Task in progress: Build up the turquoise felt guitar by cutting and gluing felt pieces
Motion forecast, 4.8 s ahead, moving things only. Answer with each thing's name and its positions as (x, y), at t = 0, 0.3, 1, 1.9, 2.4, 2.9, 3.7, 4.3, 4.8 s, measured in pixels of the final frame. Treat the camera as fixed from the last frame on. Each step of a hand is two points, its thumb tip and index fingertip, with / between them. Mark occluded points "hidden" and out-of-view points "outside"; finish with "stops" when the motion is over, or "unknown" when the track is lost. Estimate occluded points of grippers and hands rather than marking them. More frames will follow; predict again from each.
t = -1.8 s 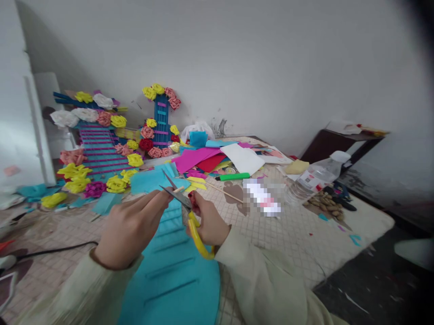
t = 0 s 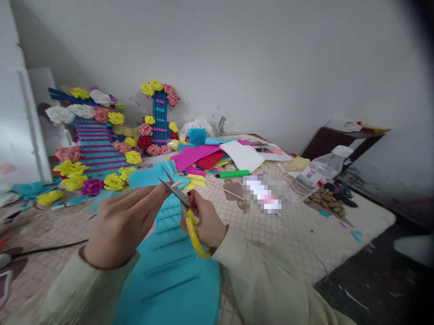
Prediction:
left hand: (163, 198)/(170, 189) (164, 196)/(167, 189) (164, 198)/(162, 205) (166, 203)/(172, 200) (165, 200)/(167, 208) (167, 200)/(173, 195) (168, 200)/(171, 200) (164, 196)/(171, 198) (169, 199)/(173, 192)

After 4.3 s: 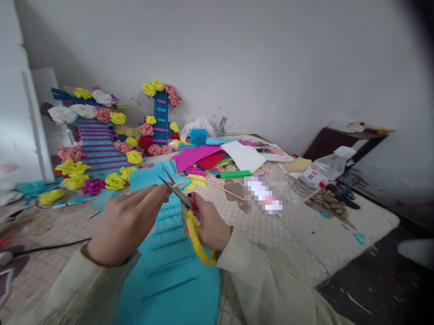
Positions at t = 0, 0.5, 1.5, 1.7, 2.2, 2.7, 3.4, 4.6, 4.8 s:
scissors with yellow and red handles: (189, 210) (190, 209) (220, 196) (223, 196) (233, 206) stops
short wooden stick: (176, 185) (176, 187) (162, 179) (163, 181) (178, 190) (185, 209) (187, 206) stops
left hand: (164, 196)/(171, 198) (169, 199)/(173, 192) (160, 186)/(168, 182) (163, 186)/(167, 198) (173, 196)/(174, 195) (182, 211)/(184, 216) (175, 213)/(183, 209) (172, 213)/(180, 212) (175, 213)/(185, 209)
right hand: (182, 226)/(188, 213) (179, 224)/(186, 206) (219, 202)/(220, 193) (226, 202)/(225, 193) (219, 193)/(220, 186) (186, 212)/(189, 212) (185, 208)/(193, 208) stops

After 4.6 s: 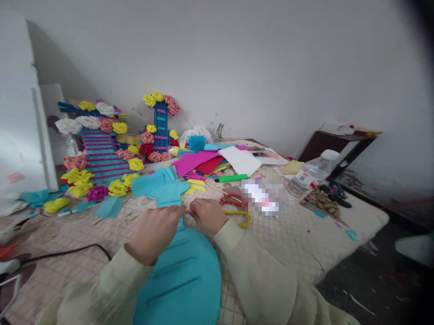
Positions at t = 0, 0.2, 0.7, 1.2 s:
short wooden stick: (187, 210) (190, 210) (188, 211) (190, 197)
left hand: (174, 216)/(182, 215) (177, 216)/(186, 213) (176, 215)/(186, 209) (193, 206)/(193, 199)
right hand: (185, 212)/(191, 212) (187, 211)/(194, 212) (186, 212)/(191, 219) (201, 201)/(198, 215)

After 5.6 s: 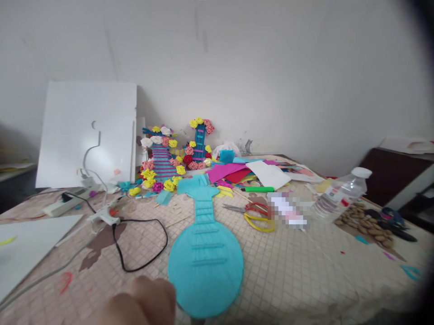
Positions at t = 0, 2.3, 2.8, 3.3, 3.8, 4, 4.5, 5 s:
scissors with yellow and red handles: (252, 214) (246, 212) (246, 201) (223, 194) (222, 207) stops
short wooden stick: hidden hidden hidden (200, 170) (207, 176) (212, 177) (212, 180) (213, 183)

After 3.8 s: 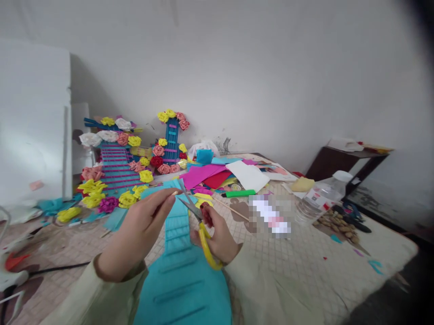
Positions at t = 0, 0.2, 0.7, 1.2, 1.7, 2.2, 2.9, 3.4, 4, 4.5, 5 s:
short wooden stick: (178, 193) (185, 195) (186, 200) (187, 204) (189, 203) (187, 207) (186, 208) (187, 207) (183, 202) (179, 193) (184, 200)
left hand: (175, 201)/(180, 194) (179, 206)/(187, 196) (183, 211)/(190, 214) (184, 214)/(191, 217) (182, 213)/(193, 206) (182, 214)/(192, 214) (180, 215)/(191, 215) (180, 214)/(190, 213) (181, 210)/(184, 212) (177, 201)/(174, 197) (182, 204)/(182, 203)
right hand: (190, 235)/(198, 216) (191, 234)/(201, 215) (192, 234)/(204, 220) (193, 235)/(206, 224) (194, 235)/(203, 220) (191, 238)/(205, 225) (194, 236)/(207, 225) (194, 237)/(204, 223) (196, 227)/(208, 221) (189, 235)/(197, 221) (187, 236)/(196, 224)

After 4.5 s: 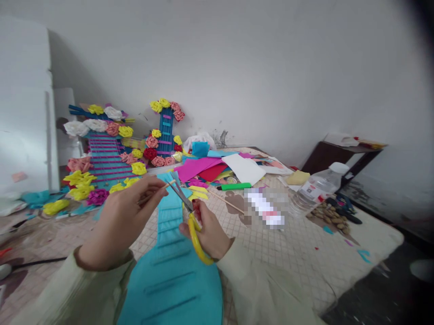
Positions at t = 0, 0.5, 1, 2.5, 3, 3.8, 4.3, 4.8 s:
scissors with yellow and red handles: (191, 213) (190, 215) (189, 218) (190, 222) (189, 222) (211, 200) stops
short wooden stick: (170, 183) (175, 191) (174, 193) (182, 194) (180, 193) (167, 212) hidden hidden
left hand: (166, 192)/(165, 188) (172, 195)/(173, 194) (172, 197)/(174, 196) (178, 202)/(179, 200) (177, 202)/(177, 202) (165, 215)/(164, 219) (125, 264)/(124, 278) (135, 250)/(141, 259)
right hand: (181, 227)/(190, 213) (178, 228)/(188, 216) (176, 231)/(187, 221) (176, 241)/(186, 223) (176, 242)/(185, 224) (197, 206)/(204, 202) (200, 205)/(207, 204) (202, 204)/(209, 200)

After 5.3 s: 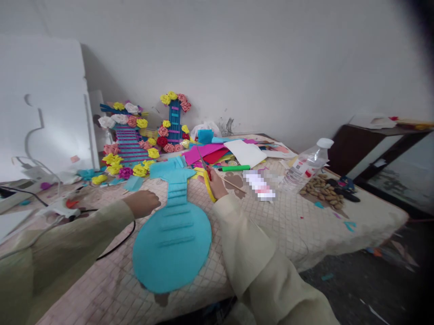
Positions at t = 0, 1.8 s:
left hand: (149, 203)/(153, 211) (178, 165)/(178, 168)

